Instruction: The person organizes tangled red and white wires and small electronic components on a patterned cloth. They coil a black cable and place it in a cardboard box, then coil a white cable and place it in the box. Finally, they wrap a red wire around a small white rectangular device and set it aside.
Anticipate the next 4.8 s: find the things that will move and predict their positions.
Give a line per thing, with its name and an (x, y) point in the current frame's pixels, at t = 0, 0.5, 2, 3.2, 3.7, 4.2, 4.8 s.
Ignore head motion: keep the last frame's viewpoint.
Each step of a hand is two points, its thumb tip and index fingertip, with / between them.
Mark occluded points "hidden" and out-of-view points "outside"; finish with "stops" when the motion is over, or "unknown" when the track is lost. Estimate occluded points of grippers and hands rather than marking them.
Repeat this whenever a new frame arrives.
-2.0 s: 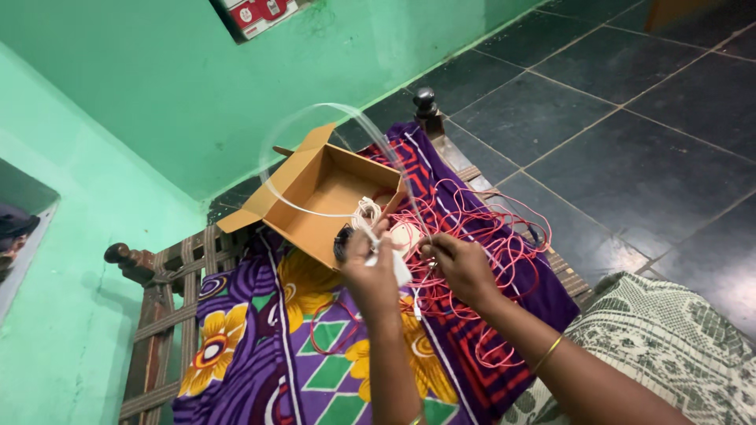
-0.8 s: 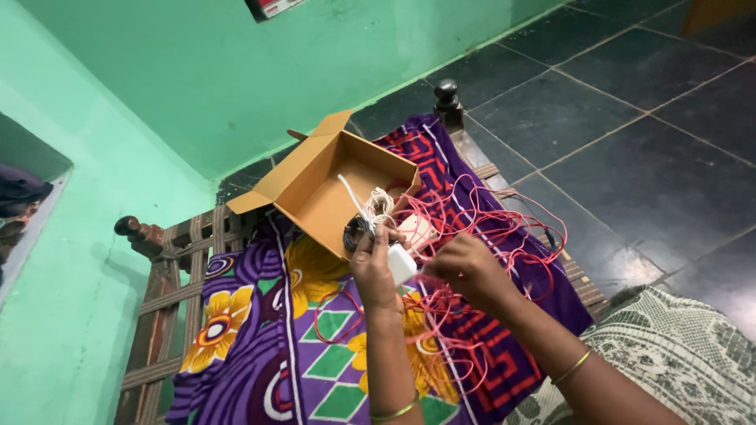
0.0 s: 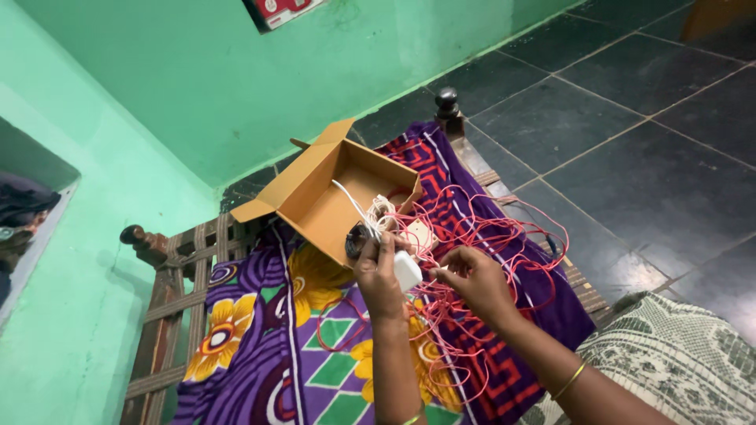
white charger with cable: (405, 270) (392, 271) (408, 275) (375, 264) (411, 274) (395, 273) (411, 272)
tangled red wire: (472, 269) (484, 273) (485, 269) (477, 267) (485, 257) (497, 257) (497, 257)
left hand: (384, 234)/(400, 241) (370, 237)/(383, 245) (386, 236)/(400, 249) (341, 232)/(358, 239) (394, 234)/(409, 245) (373, 234)/(389, 243) (397, 233)/(412, 238)
right hand: (435, 275)/(448, 269) (444, 275)/(435, 270) (459, 251)/(450, 232) (492, 244)/(492, 251) (448, 276)/(432, 262) (455, 277)/(456, 272) (451, 284)/(455, 288)

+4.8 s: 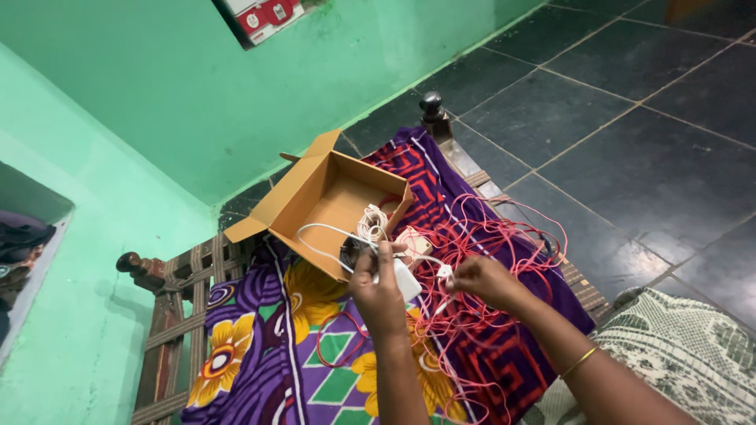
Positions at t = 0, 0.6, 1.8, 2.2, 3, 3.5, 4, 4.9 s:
white charger with cable: (404, 280) (434, 286) (409, 288) (387, 294) (386, 294) (387, 285) (393, 287) (336, 288)
left hand: (383, 244)/(400, 247) (446, 280)/(437, 268) (420, 281)/(412, 265) (370, 254)/(382, 246) (368, 262)/(372, 259) (357, 265)/(373, 257) (378, 271)/(380, 258) (359, 272)/(335, 263)
right hand: (448, 287)/(453, 291) (450, 265)/(447, 268) (486, 218)/(477, 222) (478, 228)/(477, 212) (437, 262)/(424, 252) (416, 283)/(404, 265) (428, 272)/(415, 256) (420, 309)/(413, 299)

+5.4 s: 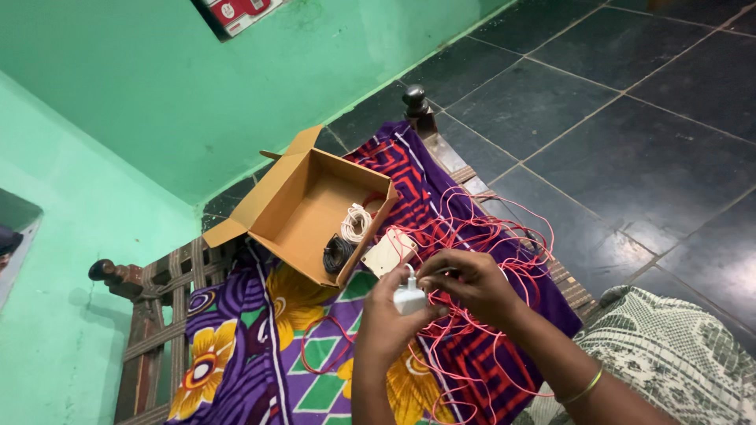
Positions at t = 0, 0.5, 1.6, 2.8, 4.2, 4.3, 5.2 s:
white charger with cable: (410, 300) (420, 310) (313, 301) (411, 310) (425, 292) (432, 297) (429, 300)
left hand: (447, 310)/(420, 280) (449, 320)/(436, 296) (267, 300)/(288, 282) (441, 316)/(434, 297) (429, 286)/(426, 255) (431, 283)/(430, 253) (413, 275)/(416, 268)
right hand: (425, 282)/(420, 275) (428, 286)/(424, 278) (412, 298)/(399, 291) (425, 299)/(426, 281) (429, 283)/(425, 273) (431, 279)/(429, 273) (430, 276)/(412, 257)

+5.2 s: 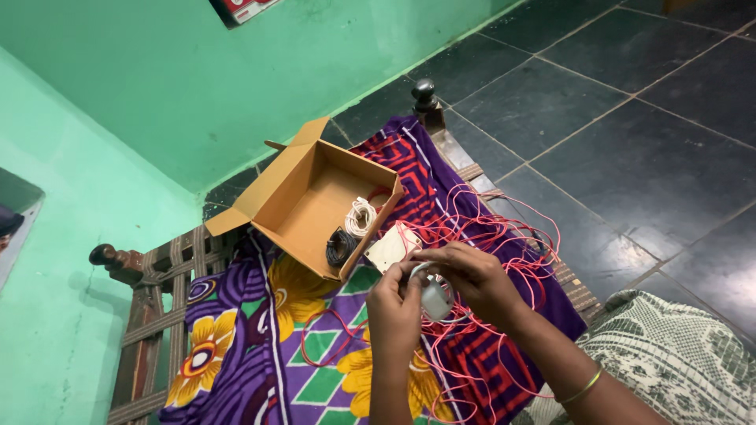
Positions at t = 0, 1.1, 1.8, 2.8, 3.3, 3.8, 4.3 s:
white charger with cable: (435, 296) (443, 314) (389, 281) (374, 277) (422, 278) (433, 310) (429, 305)
left hand: (419, 271)/(422, 264) (431, 278)/(439, 295) (343, 265)/(357, 272) (358, 273)/(367, 277) (419, 272)/(423, 274) (425, 282)/(430, 292) (418, 277)/(424, 289)
right hand: (436, 272)/(419, 252) (438, 274)/(424, 260) (445, 261)/(434, 253) (424, 305)/(416, 296) (424, 297)/(428, 276) (426, 301)/(426, 274) (432, 287)/(436, 278)

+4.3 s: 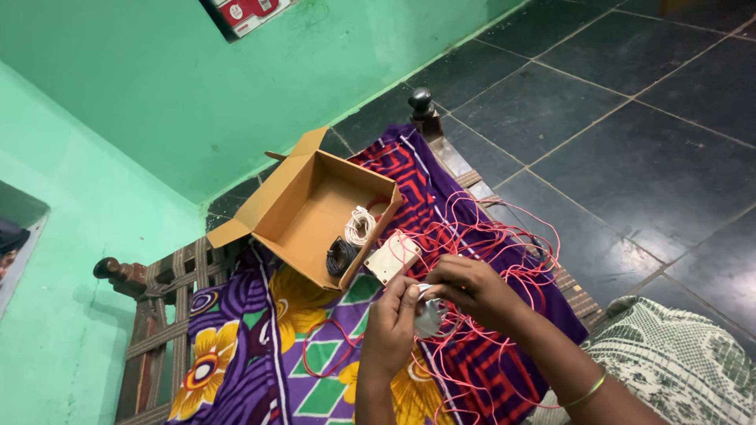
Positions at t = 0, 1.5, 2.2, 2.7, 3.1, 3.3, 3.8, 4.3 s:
white charger with cable: (428, 312) (333, 290) (443, 306) (435, 305) (428, 297) (420, 292) (409, 291) (412, 284)
left hand: (415, 284)/(422, 296) (287, 295)/(297, 297) (411, 277)/(425, 293) (407, 276)/(422, 289) (396, 273)/(411, 286) (382, 273)/(398, 283) (378, 271)/(396, 281) (386, 273)/(402, 282)
right hand: (429, 293)/(434, 285) (425, 299)/(408, 288) (461, 241)/(452, 236) (444, 263)/(433, 265) (442, 262)/(426, 276) (437, 264)/(423, 273) (419, 291)/(419, 274) (407, 297)/(408, 285)

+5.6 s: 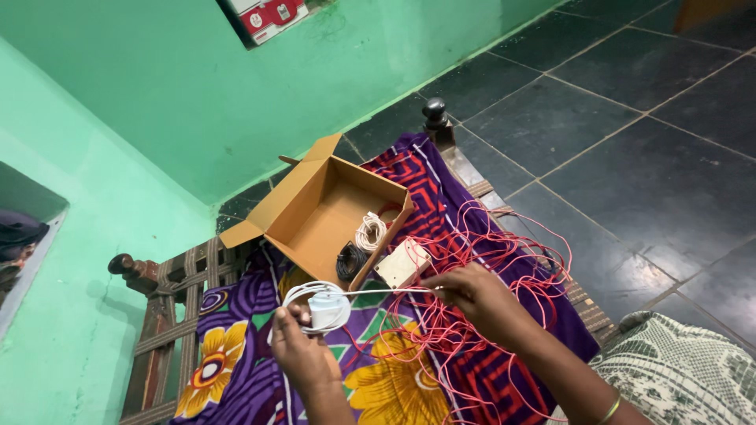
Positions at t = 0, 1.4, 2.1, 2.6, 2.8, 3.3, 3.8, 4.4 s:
white charger with cable: (324, 308) (425, 266) (429, 262) (418, 268) (420, 268) (428, 264) (426, 265) (413, 265)
left hand: (278, 311)/(297, 310) (389, 283)/(402, 278) (420, 278)/(418, 271) (416, 284)/(412, 275) (419, 285)/(414, 274) (426, 286)/(420, 272) (422, 289)/(412, 274) (412, 284)/(403, 272)
right hand: (438, 295)/(426, 286) (456, 278)/(445, 281) (458, 274)/(449, 278) (451, 285)/(443, 287) (453, 284)/(443, 286) (454, 284)/(446, 290) (448, 285)/(436, 284) (428, 297)/(428, 278)

